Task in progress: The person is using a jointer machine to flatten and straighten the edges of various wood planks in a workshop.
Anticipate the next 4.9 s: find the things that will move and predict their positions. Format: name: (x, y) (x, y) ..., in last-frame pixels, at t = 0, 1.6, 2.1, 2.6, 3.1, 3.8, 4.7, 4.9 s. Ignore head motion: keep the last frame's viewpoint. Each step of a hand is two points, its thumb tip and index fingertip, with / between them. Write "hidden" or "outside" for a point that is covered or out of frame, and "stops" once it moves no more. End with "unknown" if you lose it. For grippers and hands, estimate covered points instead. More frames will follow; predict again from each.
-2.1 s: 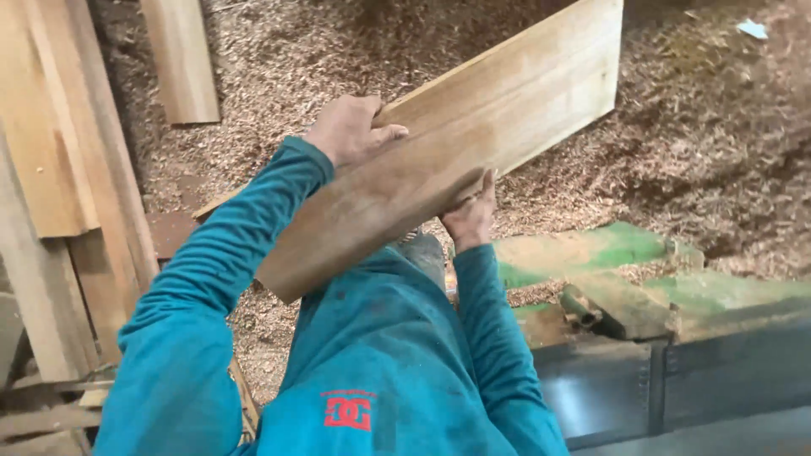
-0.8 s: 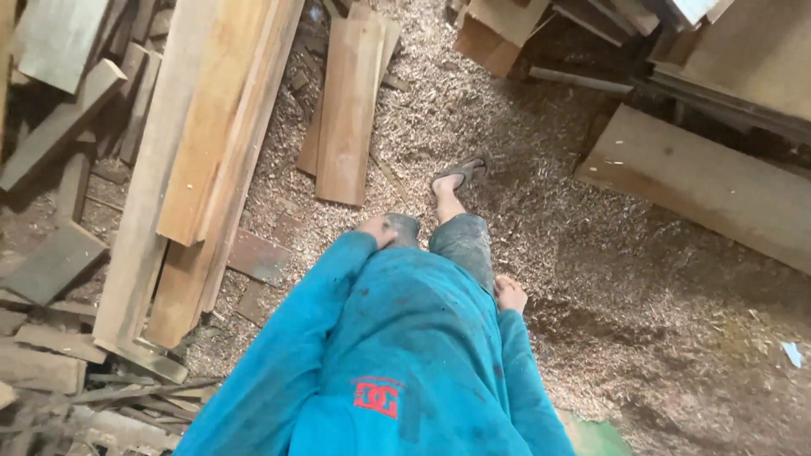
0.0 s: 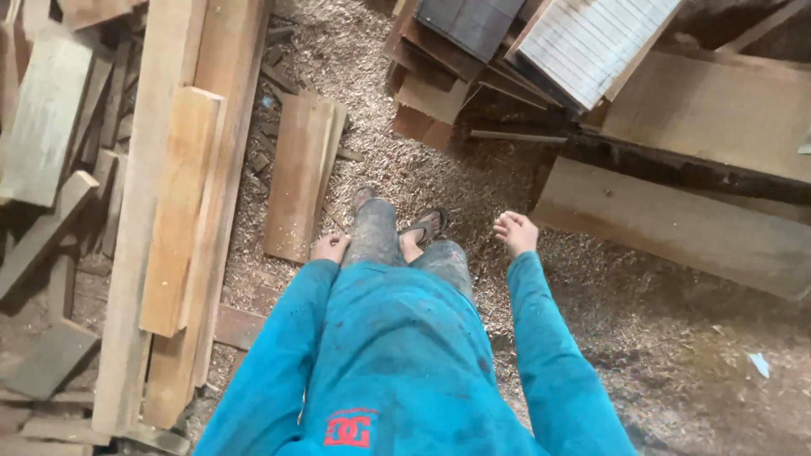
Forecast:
orange plank with dark streaks and gray back: (471, 19) outside (512, 57) (606, 48) (598, 37) stops
dark brown plank with gray band: hidden outside outside outside outside outside (536, 99) (521, 148)
left hand: (352, 233)/(344, 235) (440, 24)/(424, 17) (428, 141)/(418, 139) (517, 61)/(502, 75) (422, 52)/(389, 37) (423, 38)/(407, 28) (439, 116)/(425, 124) (440, 158)/(436, 171)
right hand: (500, 216)/(504, 214) (429, 238)/(453, 250) (475, 92)/(484, 95) (614, 71)/(636, 63) (434, 178)/(437, 173) (475, 123)/(479, 126) (504, 134)/(511, 138) (509, 195)/(516, 194)

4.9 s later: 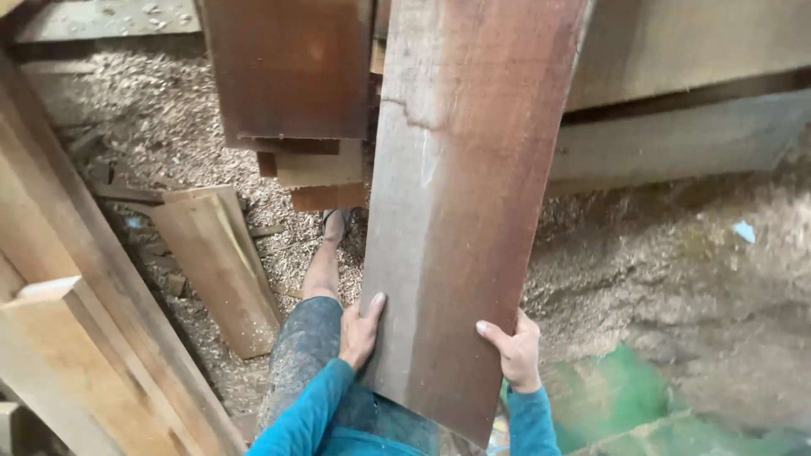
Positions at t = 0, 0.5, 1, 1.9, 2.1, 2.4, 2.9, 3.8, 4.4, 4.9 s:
dark brown plank with gray band: (463, 196) (597, 309) (555, 243) stops
two-tone tan and red-brown plank: (291, 66) (291, 66) (291, 66) (292, 74) (309, 139) (301, 217) (401, 268) (620, 350) (639, 365) (530, 416)
left hand: (379, 296)/(381, 296) (530, 336)/(493, 319) (410, 232)/(396, 222) (239, 128)/(244, 138) (266, 129)/(294, 126) (340, 220)/(356, 221) (407, 299)/(415, 298) (614, 390)/(588, 335) (594, 410)/(628, 394) (529, 383)/(517, 361)
right hand: (481, 324)/(487, 308) (561, 391)/(554, 387) (500, 267)/(505, 259) (324, 211)/(339, 195) (355, 306)/(363, 275) (405, 385)/(401, 353) outside/(506, 450) (560, 363)/(545, 363) (553, 392)/(539, 380) outside

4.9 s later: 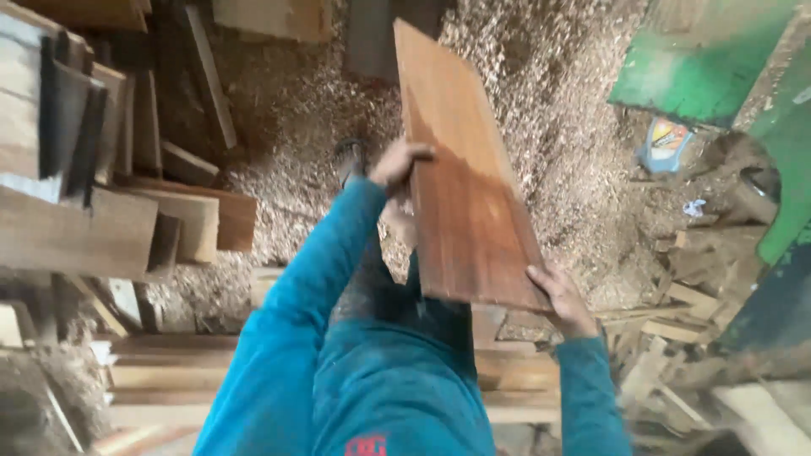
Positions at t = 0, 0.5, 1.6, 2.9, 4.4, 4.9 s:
two-tone tan and red-brown plank: (466, 177) (701, 237) (810, 159) (782, 127) outside outside
pair of brown rough planks: (76, 231) (76, 231) (76, 231) (76, 231) (76, 231) (34, 239)
left hand: (441, 151)/(433, 138) (698, 296)/(698, 246) outside outside/(782, 222) (256, 307)/(266, 305) (108, 267)/(120, 270)
right hand: (527, 262)/(528, 256) (672, 405)/(637, 367) (807, 281)/outside (796, 278)/(804, 279) (269, 216)/(274, 206) (125, 216)/(144, 180)

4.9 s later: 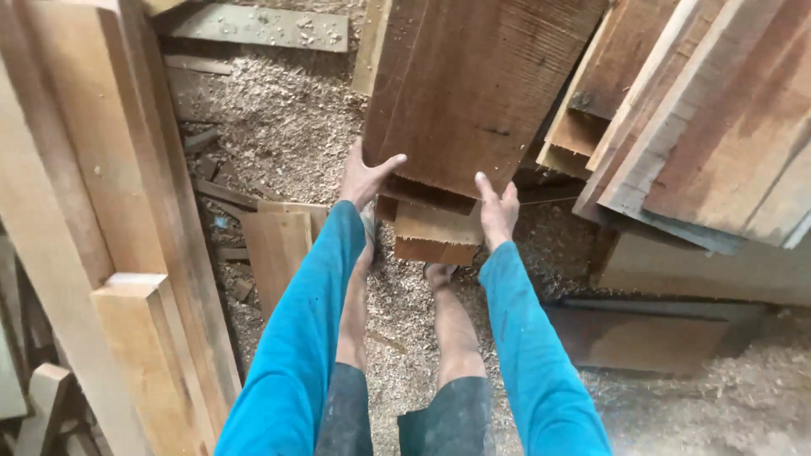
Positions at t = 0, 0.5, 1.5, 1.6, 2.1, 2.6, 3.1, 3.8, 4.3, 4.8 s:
pair of brown rough planks: (475, 89) (486, 115) outside outside outside hidden hidden hidden hidden hidden
light yellow plank with knot: (437, 224) (437, 224) (437, 224) (437, 224) (458, 123) (415, 228) outside outside outside outside
left hand: (409, 159)/(376, 138) (382, 286)/(369, 266) (686, 274)/(614, 203) (570, 252)/(528, 209) (341, 315)/(332, 300) (374, 205)/(422, 220) outside outside outside outside
right hand: (480, 177)/(511, 183) (511, 223)/(503, 220) outside outside (458, 215)/(489, 206) outside outside outside outside outside

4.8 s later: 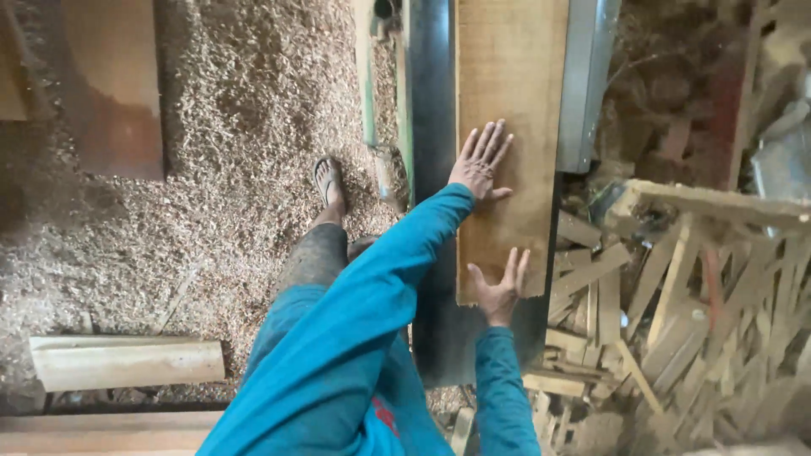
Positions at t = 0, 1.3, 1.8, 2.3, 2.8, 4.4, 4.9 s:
light yellow plank with knot: (507, 133) (506, 181) (504, 177) (507, 114) (505, 73) outside outside
left hand: (511, 193)/(513, 136) (489, 226)/(458, 167) (510, 227)/(510, 173) (515, 164)/(512, 104) (511, 121)/(509, 39) unknown
right hand: (469, 265)/(516, 248) (466, 312)/(486, 306) (466, 295)/(512, 273) (468, 236)/(515, 210) (467, 182)/(512, 156) outside outside

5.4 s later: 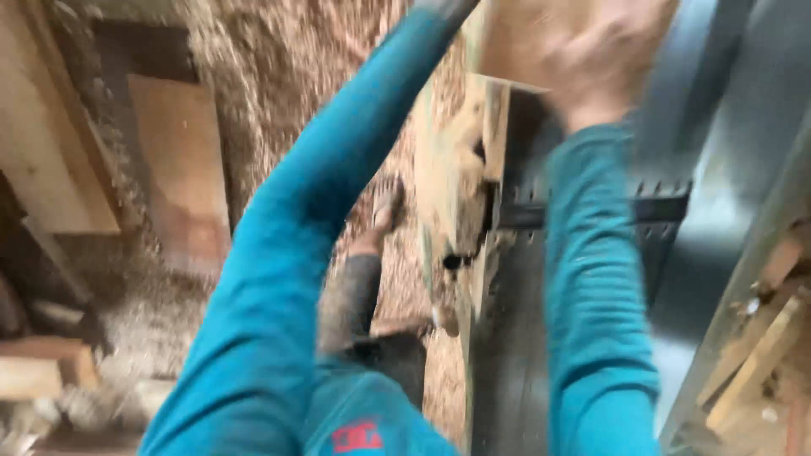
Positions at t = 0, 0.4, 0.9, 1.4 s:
light yellow plank with knot: (551, 32) (737, 128) outside outside
right hand: (530, 10)/(580, 3) (617, 266)/(633, 241) outside outside

